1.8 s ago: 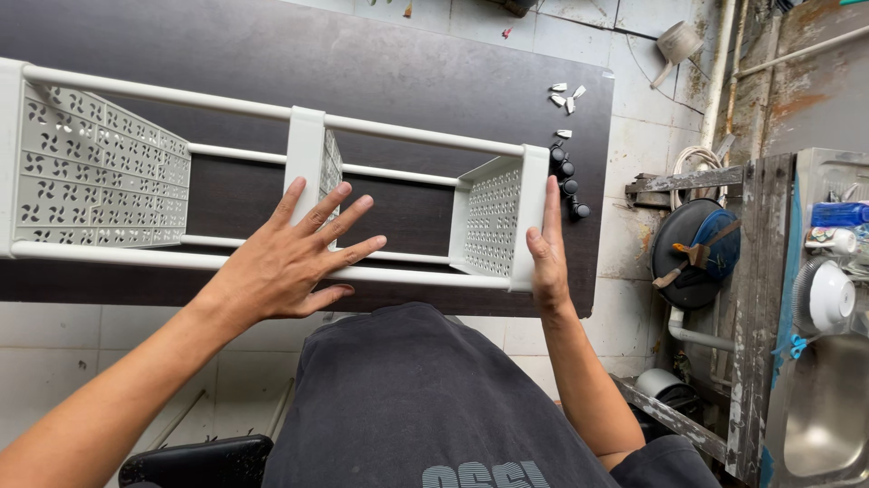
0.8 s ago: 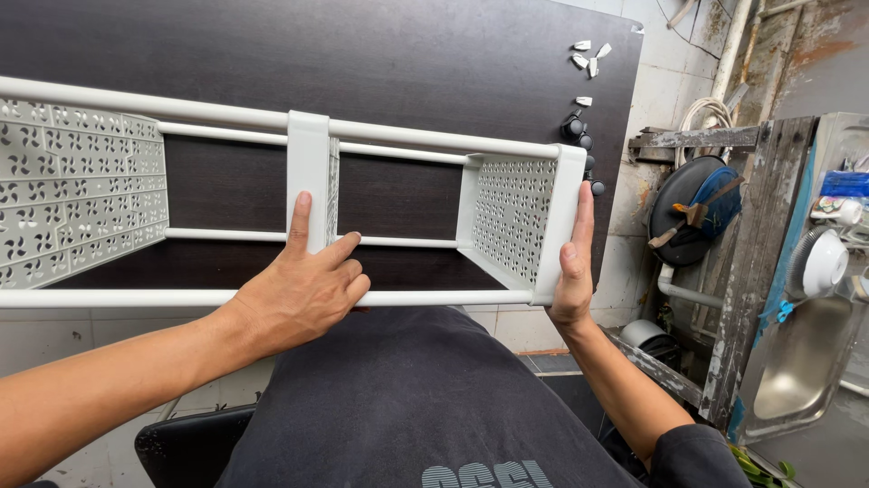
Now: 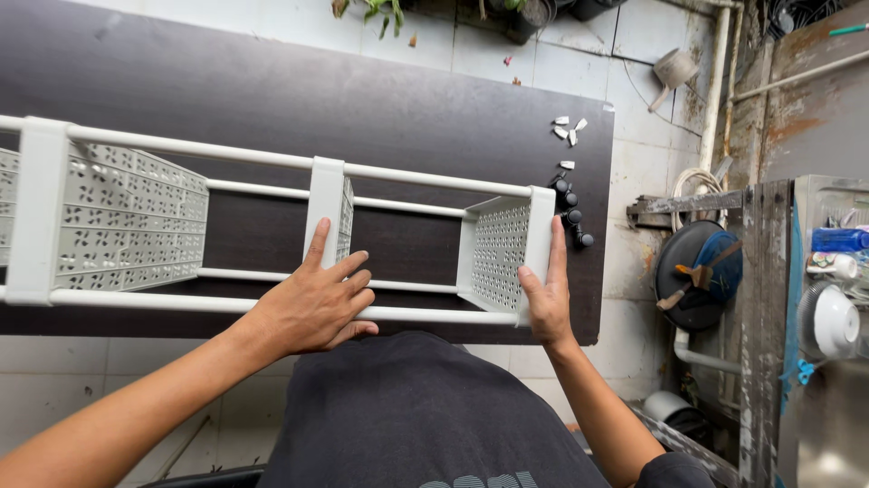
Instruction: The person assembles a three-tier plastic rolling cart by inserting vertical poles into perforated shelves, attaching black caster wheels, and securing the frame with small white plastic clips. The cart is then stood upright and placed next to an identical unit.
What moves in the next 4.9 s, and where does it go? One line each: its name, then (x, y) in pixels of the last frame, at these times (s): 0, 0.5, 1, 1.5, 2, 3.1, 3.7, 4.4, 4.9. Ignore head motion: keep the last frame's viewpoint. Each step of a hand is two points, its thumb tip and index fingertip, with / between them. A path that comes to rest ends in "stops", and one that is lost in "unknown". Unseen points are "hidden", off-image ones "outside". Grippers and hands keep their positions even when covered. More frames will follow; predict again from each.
white plastic cart frame: (251, 237) (203, 230) (186, 223) (208, 200) (242, 196) (264, 245) stops
black caster wheel: (585, 240) (585, 240) (585, 240) (585, 240) (585, 240) (585, 240) (565, 223) (597, 220) (545, 225)
left hand: (376, 329)/(350, 297) (392, 324)/(370, 264) (379, 305)/(344, 253) (361, 296)/(344, 255) (392, 313)/(364, 265) (572, 257)/(571, 226) (569, 246)/(567, 214) (598, 234)/(587, 205) (542, 232)/(530, 216)
right hand: (522, 270)/(556, 217) (497, 288)/(522, 235) (495, 302)/(518, 249) (535, 302)/(527, 253) (519, 318)/(539, 264) (574, 246)/(590, 223) (569, 226)/(580, 211) (585, 236)/(610, 210) (526, 241)/(547, 214)

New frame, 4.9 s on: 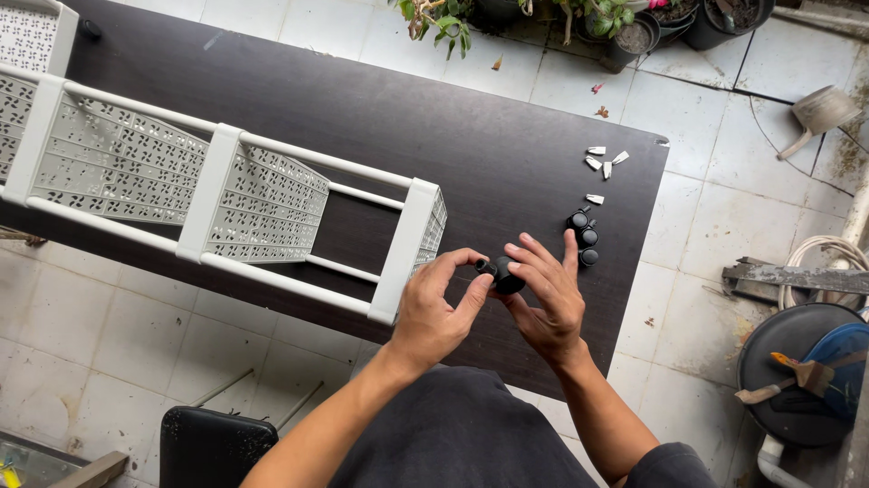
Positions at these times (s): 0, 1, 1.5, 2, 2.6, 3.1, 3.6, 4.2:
white plastic cart frame: (204, 190) (224, 201) (226, 203) (227, 205) (291, 246) stops
black caster wheel: (504, 275) (465, 195) (462, 197) (464, 206) (541, 278) stops
black caster wheel: (588, 256) (588, 256) (588, 256) (588, 256) (588, 256) (588, 256) (579, 276) (595, 323)
left hand: (489, 280)/(484, 261) (440, 254)/(435, 185) (438, 258)/(436, 188) (438, 255)/(437, 186) (499, 300)/(505, 239) (542, 320)/(550, 285) (552, 303)/(561, 268) (572, 325)/(583, 312)
right hand: (492, 288)/(509, 265) (466, 225)/(465, 187) (461, 224)/(462, 191) (464, 222)/(463, 198) (504, 248)/(506, 213) (569, 310)/(579, 290) (568, 288)/(589, 269) (581, 335)/(602, 319)

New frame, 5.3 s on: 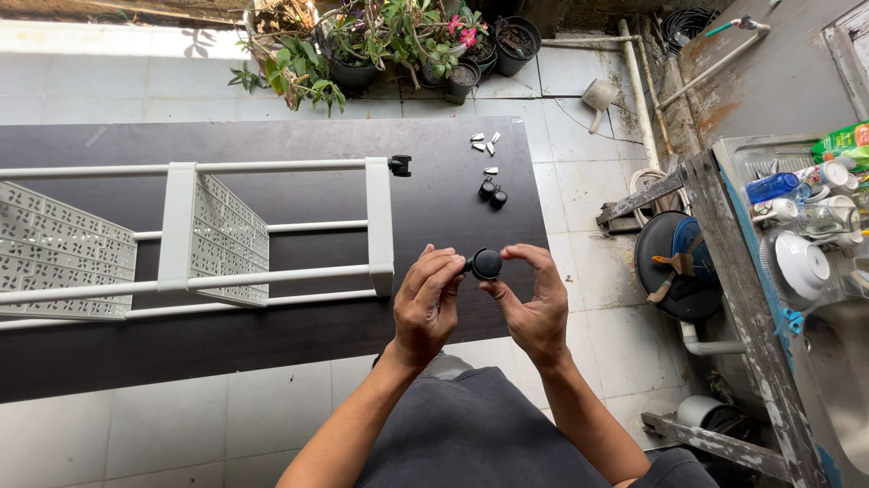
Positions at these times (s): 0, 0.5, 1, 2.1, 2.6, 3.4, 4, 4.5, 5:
white plastic cart frame: (176, 241) (176, 241) (176, 241) (168, 251) (169, 245) (154, 243) (133, 242) (126, 248) (88, 275)
black caster wheel: (485, 264) (462, 267) (418, 271) (377, 245) (376, 247) (372, 256) hidden hidden hidden
left hand: (463, 275)/(464, 261) (443, 279)/(443, 264) (408, 296)/(383, 246) (378, 286)/(361, 218) (380, 282)/(362, 217) (374, 286)/(359, 216) (336, 264)/(345, 228) (304, 260)/(331, 242) (239, 259)/(249, 240)
right hand: (484, 287)/(509, 254) (456, 305)/(470, 252) (417, 293)/(416, 259) (388, 283)/(379, 255) (392, 280)/(384, 269) (386, 261)/(378, 275) (378, 285)/(374, 240) (380, 263)/(382, 223) (371, 255)/(368, 214)

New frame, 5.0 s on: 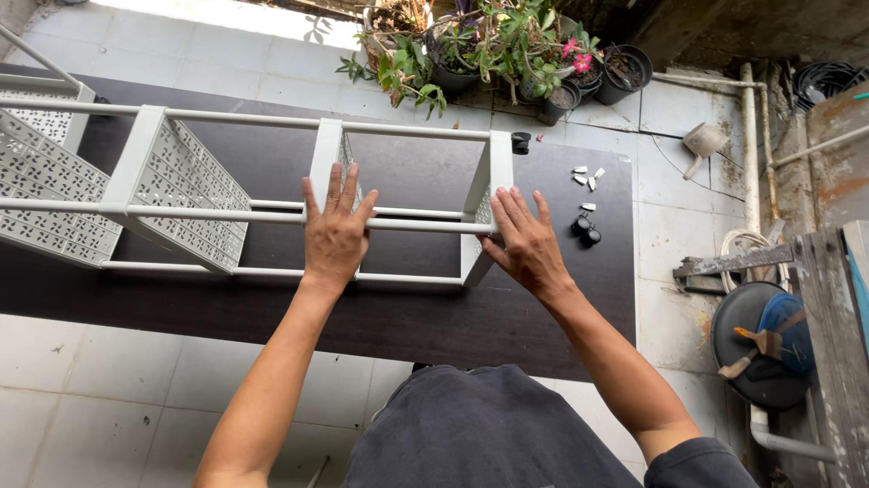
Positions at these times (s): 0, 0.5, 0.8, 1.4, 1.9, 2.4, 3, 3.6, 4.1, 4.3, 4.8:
white plastic cart frame: (238, 190) (221, 167) (227, 151) (234, 160) (230, 165) (233, 155) (248, 172) (262, 203) (251, 223) (239, 238) (231, 252)
left hand: (359, 210)/(374, 195) (321, 179)/(314, 144) (316, 150)/(311, 118) (322, 148)/(315, 116) (321, 143)/(309, 103) (330, 170)/(304, 136) (341, 174)/(326, 143) (354, 192)/(343, 166) (382, 269)/(349, 234) (390, 299)/(351, 251) (344, 294)/(339, 260)
right hand: (483, 240)/(494, 199) (468, 188)/(477, 150) (467, 156)/(473, 119) (467, 131)/(468, 93) (468, 133)/(465, 81) (463, 148)/(461, 97) (468, 161)/(460, 113) (473, 185)/(466, 146) (452, 285)/(484, 217) (468, 284)/(484, 232) (484, 283)/(486, 248)

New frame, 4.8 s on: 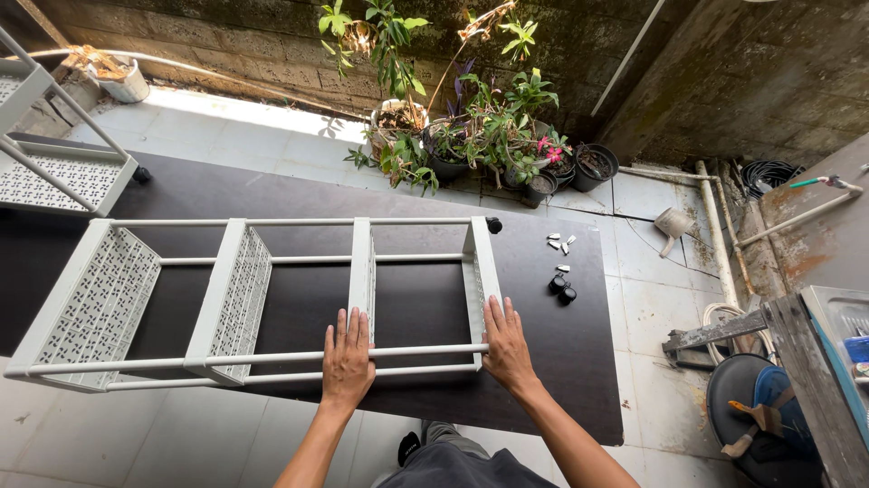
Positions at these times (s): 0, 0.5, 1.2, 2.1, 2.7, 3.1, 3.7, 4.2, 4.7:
white plastic cart frame: (272, 301) (266, 309) (265, 292) (278, 248) (273, 260) (274, 266) (270, 266) (383, 290) (383, 290)
left hand: (363, 345)/(362, 312) (355, 331)/(362, 300) (374, 266)/(379, 254) (380, 249)/(372, 208) (373, 256)/(365, 215) (380, 255)/(369, 222) (408, 305)/(378, 272) (534, 378)/(536, 336) (510, 322)/(505, 298)
right hand: (486, 335)/(488, 303) (490, 335)/(503, 303) (502, 291)/(521, 245) (516, 276)/(519, 222) (515, 265)/(511, 215) (508, 269)/(513, 224) (502, 296)/(515, 263) (539, 323)/(547, 299) (511, 323)/(520, 303)

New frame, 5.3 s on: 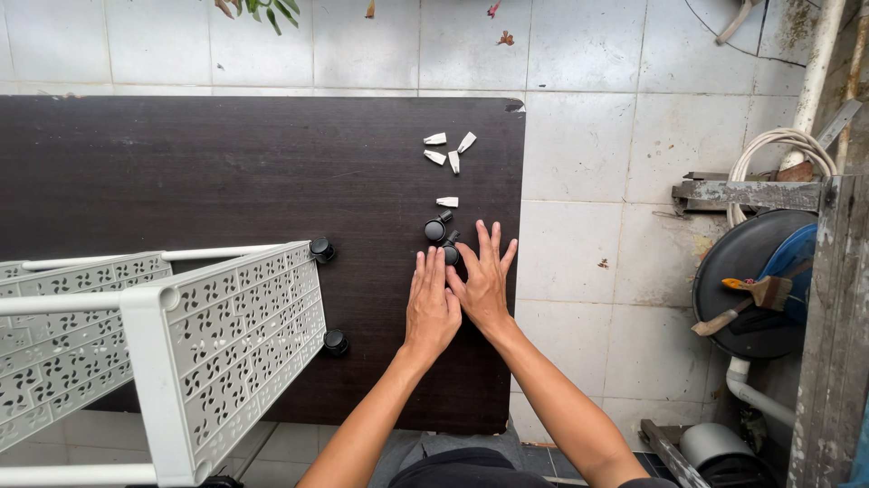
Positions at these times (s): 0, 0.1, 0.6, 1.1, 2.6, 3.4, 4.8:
white plastic cart frame: (163, 359) (163, 359) (163, 359) (163, 359) outside outside outside
black caster wheel: (451, 252) (453, 256) outside outside outside outside outside
left hand: (448, 287)/(438, 249) (451, 287)/(441, 249) (467, 392)/(458, 344) outside/(359, 458) (231, 426)/(229, 373) (227, 401)/(234, 366) (226, 398)/(236, 371)
right hand: (447, 268)/(456, 247) (449, 268)/(460, 245) (461, 367)/(471, 359) (382, 456)/(362, 467) (278, 416)/(231, 406) (265, 441)/(250, 392) (270, 437)/(259, 387)

